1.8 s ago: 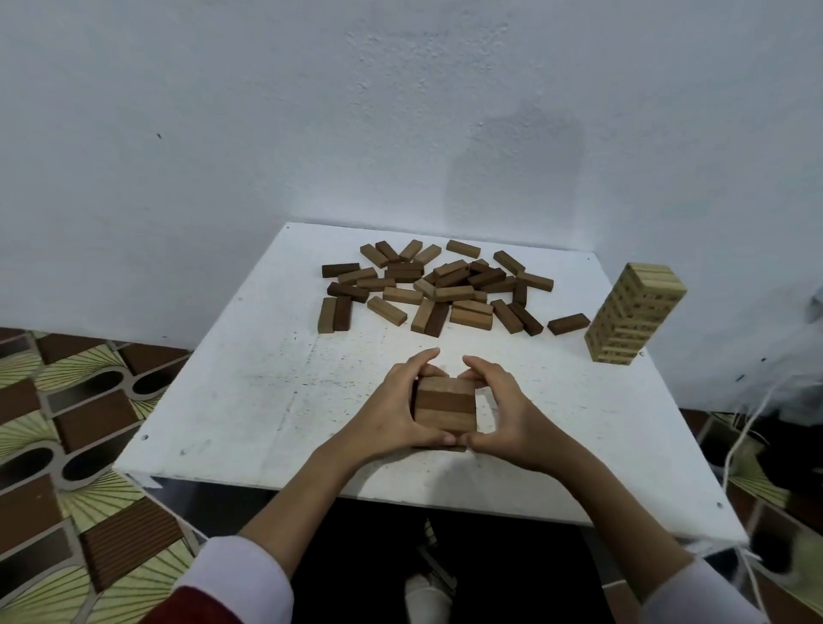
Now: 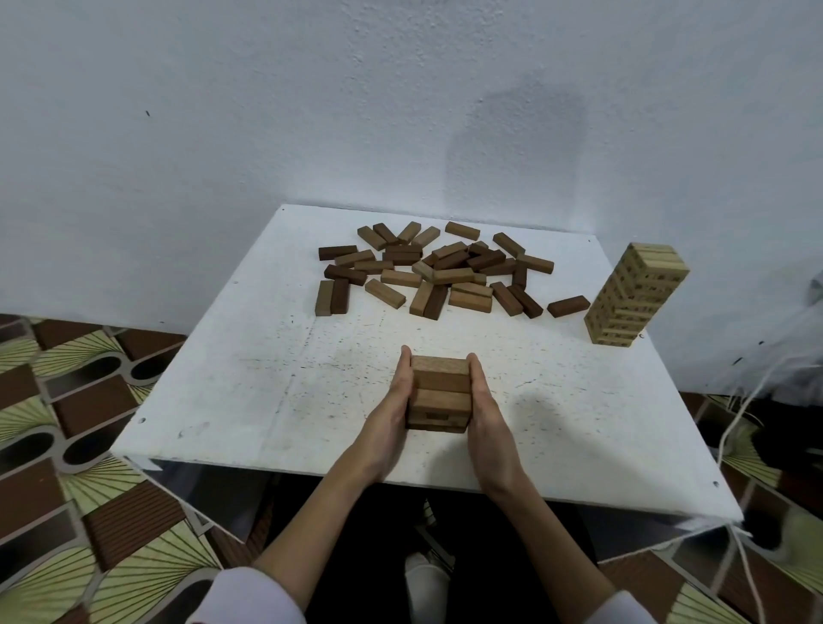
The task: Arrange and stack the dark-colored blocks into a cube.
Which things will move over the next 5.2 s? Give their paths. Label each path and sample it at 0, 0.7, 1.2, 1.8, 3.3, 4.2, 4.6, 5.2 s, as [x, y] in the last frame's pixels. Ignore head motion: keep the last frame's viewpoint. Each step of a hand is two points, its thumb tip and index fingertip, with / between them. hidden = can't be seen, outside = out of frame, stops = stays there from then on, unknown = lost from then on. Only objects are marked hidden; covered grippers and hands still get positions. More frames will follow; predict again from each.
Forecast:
left hand: [425, 366]/[415, 346] [417, 420]/[412, 346] [421, 419]/[416, 347] [417, 417]/[412, 349] [425, 414]/[412, 350] [418, 440]/[415, 347] [392, 416]/[391, 342] [348, 321]/[336, 295]
right hand: [463, 370]/[467, 346] [454, 415]/[469, 353] [455, 413]/[472, 353] [458, 413]/[471, 355] [456, 414]/[472, 353] [452, 425]/[470, 356] [480, 404]/[483, 347] [391, 286]/[388, 293]

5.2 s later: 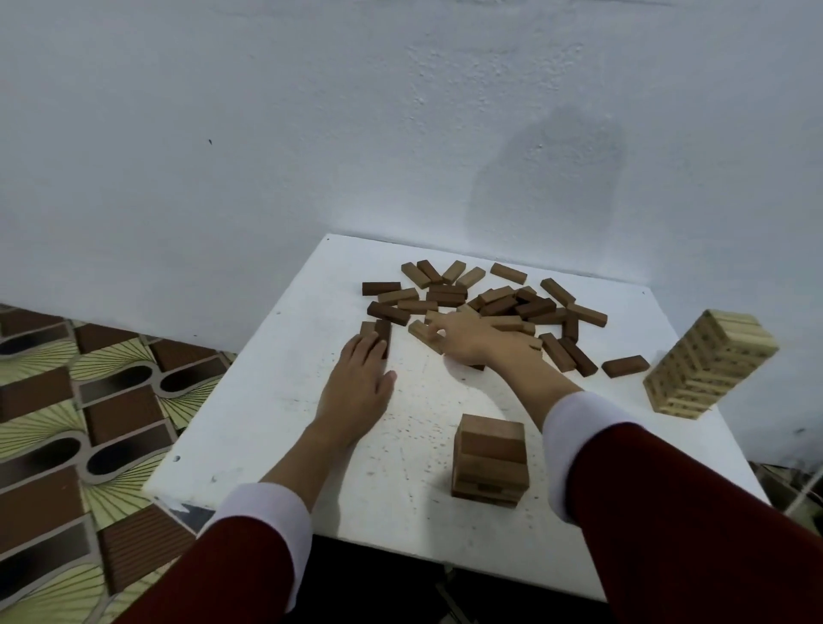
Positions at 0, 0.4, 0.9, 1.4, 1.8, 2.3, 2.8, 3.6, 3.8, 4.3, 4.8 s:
row of three wooden blocks (light, dark, light): [377, 333] [377, 367] [378, 393] [378, 400] [379, 394] [479, 401] [501, 454] [498, 453] [497, 449] stops
left hand: [391, 365]/[379, 336] [386, 396]/[384, 371] [387, 431]/[363, 350] [382, 424]/[367, 353] [386, 423]/[368, 347] [485, 439]/[469, 335] [502, 488]/[495, 378] [502, 492]/[489, 380] [501, 488]/[488, 379] [515, 487]/[486, 378] [479, 440]/[467, 399]
right hand: [439, 333]/[434, 338] [422, 365]/[402, 373] [407, 394]/[391, 352] [393, 430]/[381, 376] [389, 425]/[384, 380] [482, 435]/[469, 356] [496, 488]/[496, 394] [491, 494]/[505, 396] [492, 487]/[506, 394] [494, 485]/[504, 390] [552, 449]/[527, 408]

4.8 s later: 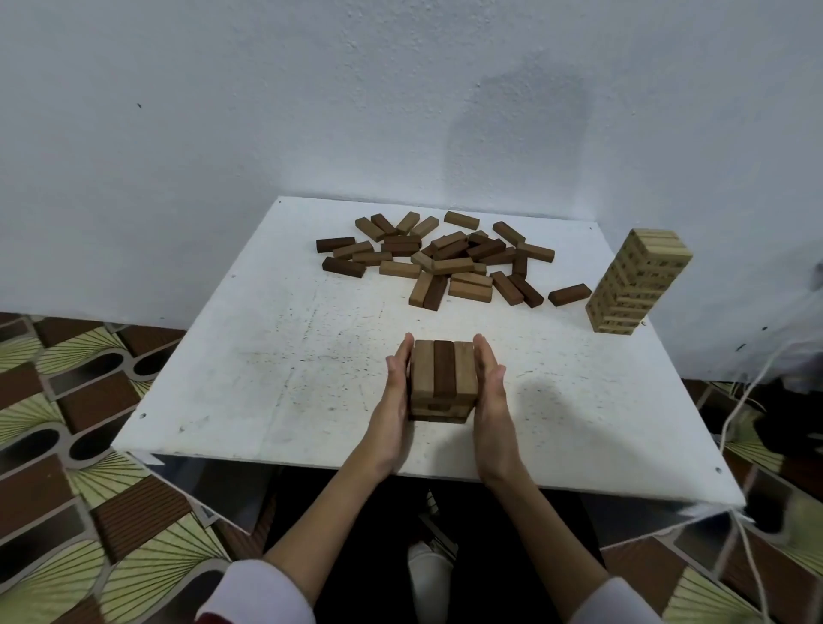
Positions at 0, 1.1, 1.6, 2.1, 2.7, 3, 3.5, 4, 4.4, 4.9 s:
left hand: [414, 356]/[416, 333] [427, 364]/[410, 327] [423, 373]/[411, 338] [422, 359]/[410, 334] [428, 412]/[411, 344] [416, 408]/[411, 347] [416, 408]/[409, 346] [421, 410]/[413, 343] [421, 418]/[408, 343] [430, 413]/[408, 343]
right hand: [487, 362]/[472, 335] [479, 364]/[471, 332] [477, 365]/[472, 332] [477, 371]/[469, 342] [449, 408]/[467, 345] [451, 406]/[467, 347] [454, 405]/[469, 347] [450, 402]/[472, 336] [446, 415]/[473, 346] [441, 415]/[466, 348]

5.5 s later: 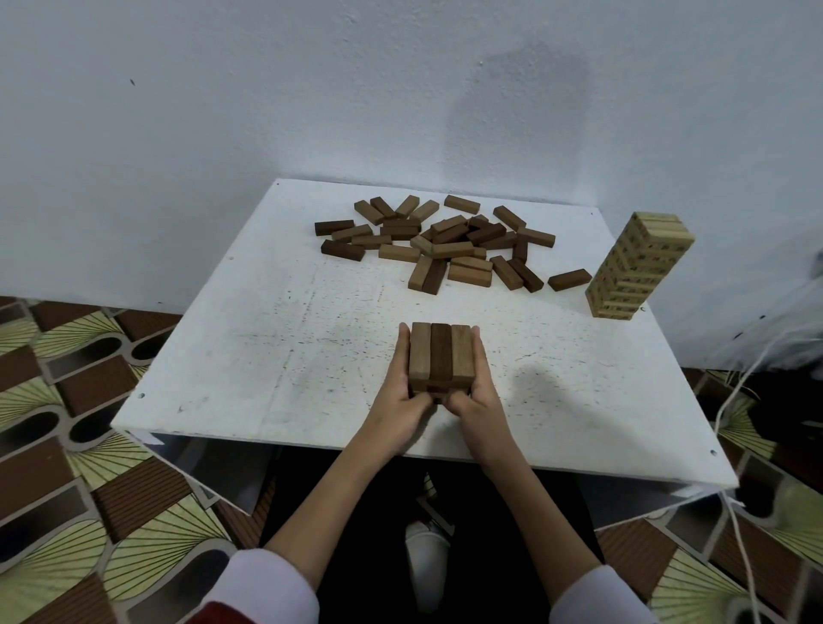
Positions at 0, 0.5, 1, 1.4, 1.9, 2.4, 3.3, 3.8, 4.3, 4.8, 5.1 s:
row of three wooden blocks (one dark, two brown): hidden hidden hidden hidden hidden hidden hidden [383, 317] [374, 323] [352, 332] [352, 336]
pile of loose brown wooden blocks: [441, 239] [441, 239] [441, 239] [442, 236] [430, 237] [414, 233] [396, 235] stops
left hand: [430, 396]/[405, 322] [423, 390]/[410, 318] [368, 350]/[364, 294] [415, 267]/[415, 234] [428, 270]/[416, 238] [410, 251]/[402, 229] [401, 280]/[407, 274] [367, 318]/[358, 297] [366, 338]/[370, 317] [359, 340]/[356, 312] [354, 354]/[346, 315]
right hand: [437, 393]/[470, 326] [443, 383]/[470, 317] [519, 335]/[523, 284] [502, 259]/[523, 239] [443, 268]/[456, 249] [459, 232]/[446, 222] [436, 254]/[440, 243] [412, 297]/[412, 299] [388, 289]/[384, 300] [369, 302]/[370, 306] [356, 291]/[360, 301]

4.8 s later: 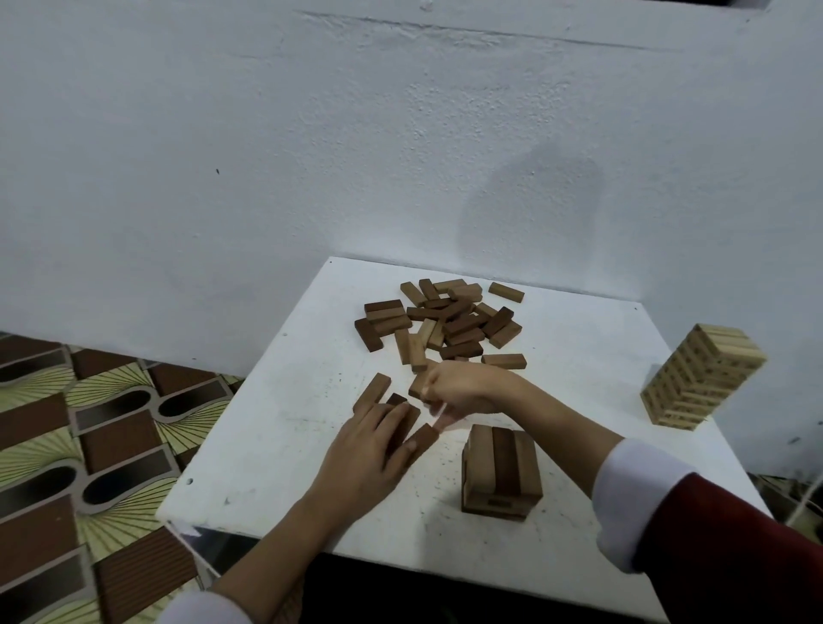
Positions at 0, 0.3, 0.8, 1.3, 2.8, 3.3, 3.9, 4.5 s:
row of three wooden blocks (one dark, two brown): [406, 427] [406, 430] [398, 425] [386, 430] [381, 444] [379, 443] [379, 443] [422, 417]
left hand: [415, 439]/[410, 405] [406, 451]/[400, 407] [379, 439]/[401, 410] [380, 459]/[388, 448] [387, 475]/[386, 394] [386, 474]/[384, 391] [385, 473]/[384, 395] [428, 455]/[427, 364]
right hand: [425, 396]/[423, 398] [415, 386]/[415, 394] [420, 431]/[412, 420] [407, 467]/[392, 431] [399, 474]/[407, 430] [394, 472]/[406, 422] [395, 469]/[405, 423] [435, 445]/[434, 359]

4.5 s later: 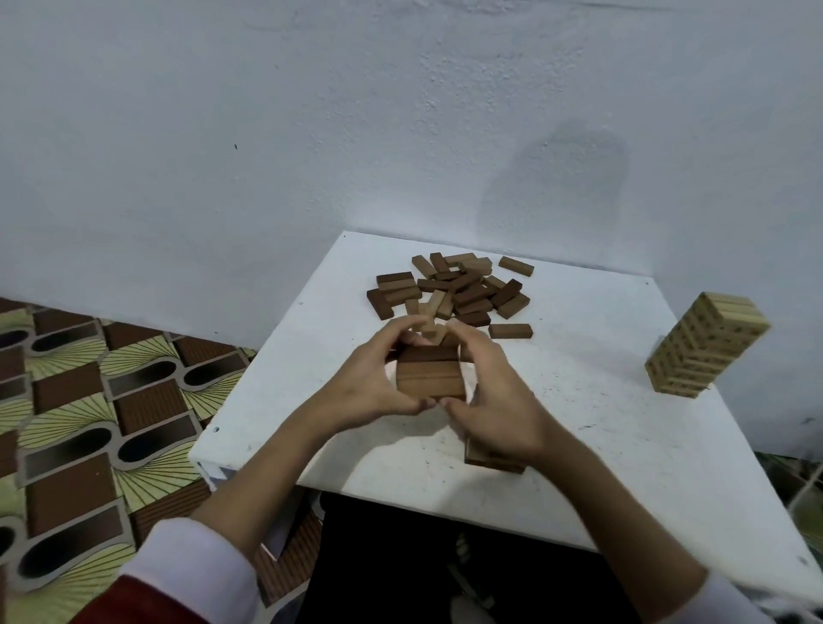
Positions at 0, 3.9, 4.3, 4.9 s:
row of three wooden blocks (one dark, two brown): [430, 371] [509, 407] stops
left hand: [434, 405]/[435, 323] [467, 393]/[480, 384] [470, 389]/[473, 380] [474, 388]/[482, 368]
right hand: [441, 396]/[442, 317] [563, 408]/[508, 389] [564, 413]/[515, 388] [582, 404]/[537, 376]

